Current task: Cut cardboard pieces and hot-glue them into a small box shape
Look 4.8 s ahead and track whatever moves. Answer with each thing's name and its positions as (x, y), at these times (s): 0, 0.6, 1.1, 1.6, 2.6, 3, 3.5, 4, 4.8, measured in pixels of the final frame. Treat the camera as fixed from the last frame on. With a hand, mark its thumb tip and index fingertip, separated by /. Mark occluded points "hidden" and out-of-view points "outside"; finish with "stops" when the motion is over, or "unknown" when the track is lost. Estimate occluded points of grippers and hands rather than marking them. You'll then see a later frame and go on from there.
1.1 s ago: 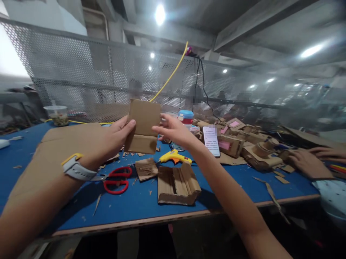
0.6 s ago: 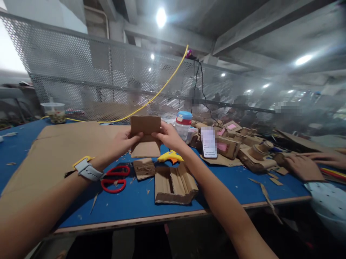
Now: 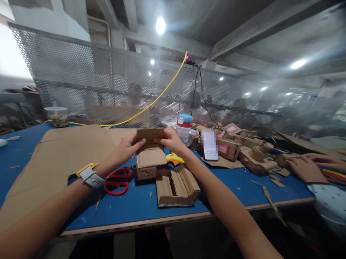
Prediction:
creased cardboard strip: (150, 145) (149, 150) (147, 154) (144, 155) (148, 159) (141, 150) (142, 143) stops
left hand: (148, 140)/(150, 133) (146, 140)/(147, 136) (146, 140)/(149, 135) (144, 137)/(146, 129) (145, 141)/(146, 136) (136, 132)/(138, 130) (142, 134)/(141, 130) (139, 132)/(138, 129) (138, 131)/(137, 135)
right hand: (151, 142)/(150, 138) (150, 141)/(152, 136) (152, 142)/(152, 136) (150, 140)/(148, 135) (151, 141)/(148, 138) (144, 132)/(142, 131) (149, 129)/(149, 123) (144, 135)/(146, 135) (144, 140)/(148, 137)

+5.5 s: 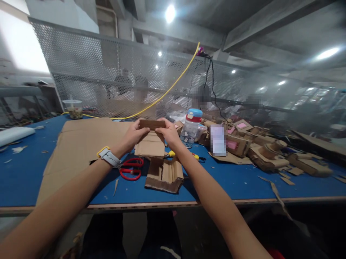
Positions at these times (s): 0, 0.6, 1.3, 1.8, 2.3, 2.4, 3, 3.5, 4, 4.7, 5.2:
creased cardboard strip: (151, 138) (152, 138) (155, 133) (151, 127) (152, 128) (151, 128) (151, 135) (151, 135) (150, 134) (151, 131) (149, 128)
left hand: (151, 130)/(148, 125) (150, 129)/(149, 126) (147, 118)/(151, 118) (152, 127)/(150, 120) (152, 126)/(151, 125) (152, 128)/(152, 124) (146, 136)/(150, 130) (150, 132)/(150, 130) (150, 129)/(150, 128) unknown
right hand: (155, 130)/(156, 125) (156, 127)/(154, 126) (158, 125)/(160, 121) (152, 131)/(154, 122) (152, 132)/(152, 129) (152, 131)/(152, 128) (157, 133)/(155, 131) (158, 134)/(158, 132) (158, 133)/(157, 133) (155, 131)/(158, 129) (155, 129)/(156, 126)

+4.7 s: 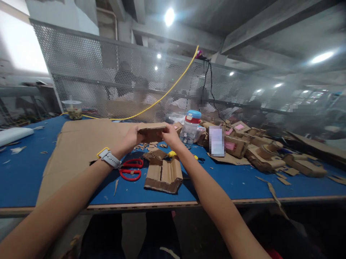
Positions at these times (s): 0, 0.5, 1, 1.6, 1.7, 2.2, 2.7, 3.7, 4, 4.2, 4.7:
creased cardboard strip: (151, 132) (150, 129) (160, 136) (154, 133) (154, 133) (153, 131) (152, 132) (150, 145) (146, 153) (148, 166) (151, 171)
right hand: (154, 132)/(158, 130) (155, 130)/(156, 128) (161, 126)/(160, 123) (157, 132)/(155, 126) (156, 131)/(155, 125) (155, 131)/(156, 130) (154, 129)/(159, 132) (151, 134)/(153, 136) (160, 141)/(158, 128) (174, 188)/(167, 146) (170, 188)/(163, 168)

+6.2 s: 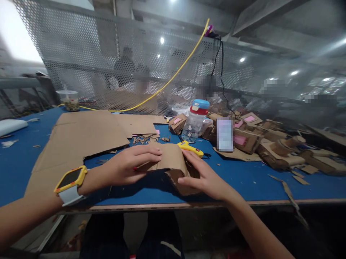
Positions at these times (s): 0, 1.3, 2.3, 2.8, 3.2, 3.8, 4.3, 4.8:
creased cardboard strip: (165, 157) (173, 149) (168, 148) (169, 147) (171, 151) (171, 152) (154, 134) (138, 126)
partly built cardboard box: (181, 178) (187, 178) (179, 170) (180, 170) (181, 170) (181, 170) (170, 166) (173, 166)
red-handled scissors: (123, 172) (123, 172) (123, 172) (123, 172) (123, 172) (123, 172) (123, 172) (115, 167)
left hand: (149, 168)/(162, 163) (160, 153)/(169, 150) (156, 151)/(165, 147) (157, 149)/(167, 148) (159, 157)/(166, 151) (158, 159)/(169, 151) (146, 136)/(151, 134) (130, 122)/(134, 125)
right hand: (175, 179)/(174, 149) (178, 178)/(180, 147) (168, 175)/(175, 147) (169, 168)/(174, 146) (170, 168)/(174, 146) (170, 168)/(175, 144) (172, 163)/(172, 151) (128, 176)/(130, 174)

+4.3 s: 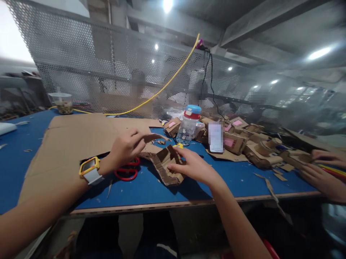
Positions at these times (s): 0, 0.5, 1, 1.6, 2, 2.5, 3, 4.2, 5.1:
creased cardboard strip: (151, 137) (136, 129) (127, 124) (128, 106) (143, 123) (147, 123) (145, 124) (151, 131) (151, 141)
partly built cardboard box: (168, 167) (182, 169) stops
red-handled scissors: (124, 170) (116, 168) (114, 168) (142, 161) (147, 158) (149, 160) (147, 161) (152, 164) (154, 163)
left hand: (144, 139)/(148, 138) (128, 126)/(132, 129) (123, 113)/(120, 110) (123, 92)/(122, 88) (143, 111)/(141, 105) (146, 117)/(145, 106) (143, 118)/(134, 105) (150, 129)/(140, 124) (152, 137)/(153, 129)
right hand: (169, 165)/(168, 153) (127, 178)/(128, 177) (120, 181)/(127, 176) (123, 166)/(137, 163) (139, 151)/(139, 162) (141, 151)/(141, 165) (138, 155)/(142, 169) (142, 153)/(144, 170) (139, 150)/(143, 169)

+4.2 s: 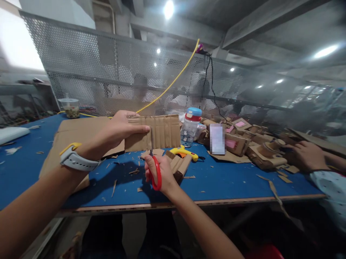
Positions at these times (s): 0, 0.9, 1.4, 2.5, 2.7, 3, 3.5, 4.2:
creased cardboard strip: (152, 133) (153, 143) (156, 146) (150, 150) (151, 150) (152, 149) (148, 151) (145, 151)
left hand: (152, 132)/(143, 127) (154, 139)/(154, 132) (157, 142)/(152, 140) (152, 147)/(153, 144) (154, 147)/(152, 145) (155, 149)/(149, 149) (151, 148)/(149, 145) (153, 147)/(153, 144)

